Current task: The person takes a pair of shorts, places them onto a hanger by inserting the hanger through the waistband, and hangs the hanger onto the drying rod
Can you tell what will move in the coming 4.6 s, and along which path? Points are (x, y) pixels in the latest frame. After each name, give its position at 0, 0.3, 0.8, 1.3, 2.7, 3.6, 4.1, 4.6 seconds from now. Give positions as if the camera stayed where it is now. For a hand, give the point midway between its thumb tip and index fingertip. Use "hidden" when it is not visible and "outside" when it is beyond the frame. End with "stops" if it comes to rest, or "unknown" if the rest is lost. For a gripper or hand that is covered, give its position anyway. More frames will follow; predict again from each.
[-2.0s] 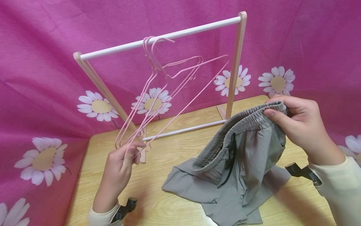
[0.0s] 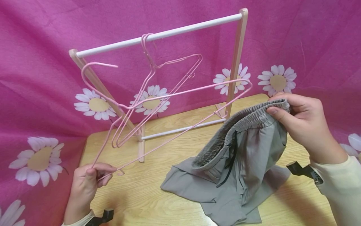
pink wire hanger: (151, 126) (148, 130) (148, 133) (150, 137) (153, 141) (160, 142) (164, 142) (167, 142)
left hand: (109, 166) (106, 168) (107, 167) (108, 168) (112, 170) (117, 170) (120, 169) (123, 168)
right hand: (266, 108) (267, 108) (266, 107) (265, 108) (264, 109) (262, 110) stops

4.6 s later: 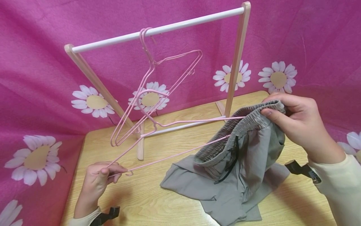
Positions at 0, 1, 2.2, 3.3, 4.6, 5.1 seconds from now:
pink wire hanger: (167, 141) (165, 141) (174, 142) (183, 144) (190, 142) (193, 142)
gray drawstring shorts: (239, 162) (239, 163) (238, 166) (236, 167) stops
left hand: (122, 166) (120, 167) (124, 166) (130, 166) (134, 164) (138, 163)
right hand: (261, 109) (260, 110) (253, 116) (246, 120) (240, 122) (239, 123)

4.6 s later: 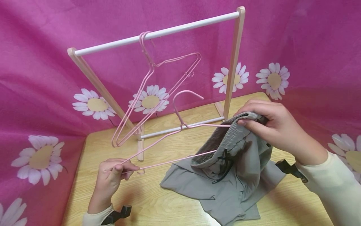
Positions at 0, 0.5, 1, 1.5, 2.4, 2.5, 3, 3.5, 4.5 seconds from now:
pink wire hanger: (189, 143) (192, 142) (196, 142) (199, 143) (201, 144) (201, 144) (201, 143) (202, 142) (212, 144)
left hand: (134, 164) (138, 163) (141, 163) (143, 163) (144, 162) (144, 162) (145, 162) (146, 163) (154, 164)
right hand: (238, 122) (236, 123) (234, 124) (231, 126) (228, 129) (228, 129) (228, 127) (224, 130) (222, 133)

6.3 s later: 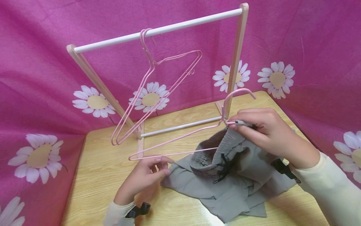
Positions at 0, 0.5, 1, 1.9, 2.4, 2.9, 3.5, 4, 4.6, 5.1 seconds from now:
pink wire hanger: (221, 136) (220, 135) (221, 135) (221, 134) (222, 134) (226, 132) (229, 130) stops
gray drawstring shorts: (236, 169) (235, 169) (235, 169) (235, 168) (235, 168) (233, 167) (231, 166) (229, 167) stops
left hand: (174, 165) (186, 168) (194, 167) (200, 166) (196, 164) (183, 160) (170, 156) (164, 157) (159, 159) (157, 159)
right hand: (231, 126) (231, 127) (231, 127) (231, 127) (231, 126) (235, 123) (239, 123) stops

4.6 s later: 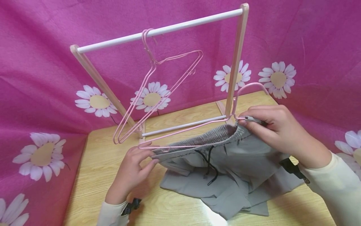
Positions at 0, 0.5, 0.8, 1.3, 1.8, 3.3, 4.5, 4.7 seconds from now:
pink wire hanger: (231, 131) (231, 131) (231, 131) (232, 131) (232, 131) (231, 134) (227, 142) (226, 141)
gray drawstring shorts: (229, 166) (228, 166) (228, 166) (227, 167) (227, 167) (226, 167) (225, 173) (225, 173)
left hand: (161, 158) (158, 158) (156, 158) (155, 156) (153, 154) (149, 155) (160, 150) (161, 148)
right hand: (241, 124) (240, 124) (241, 125) (242, 126) (242, 126) (243, 129) (238, 132) (237, 132)

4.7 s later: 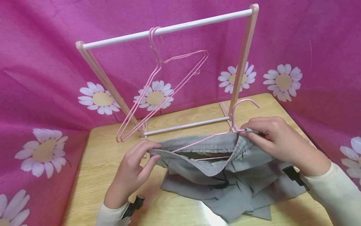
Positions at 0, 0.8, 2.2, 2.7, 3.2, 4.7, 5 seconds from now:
pink wire hanger: (231, 144) (232, 145) (218, 153) (213, 154) (211, 156) (191, 147) (186, 146)
gray drawstring shorts: (229, 176) (229, 177) (220, 181) (217, 181) (215, 183) (210, 180) (208, 180)
left hand: (164, 149) (172, 147) (200, 147) (200, 147) (198, 150) (180, 140) (175, 138)
right hand: (242, 135) (242, 137) (228, 145) (222, 147) (220, 148) (231, 138) (234, 137)

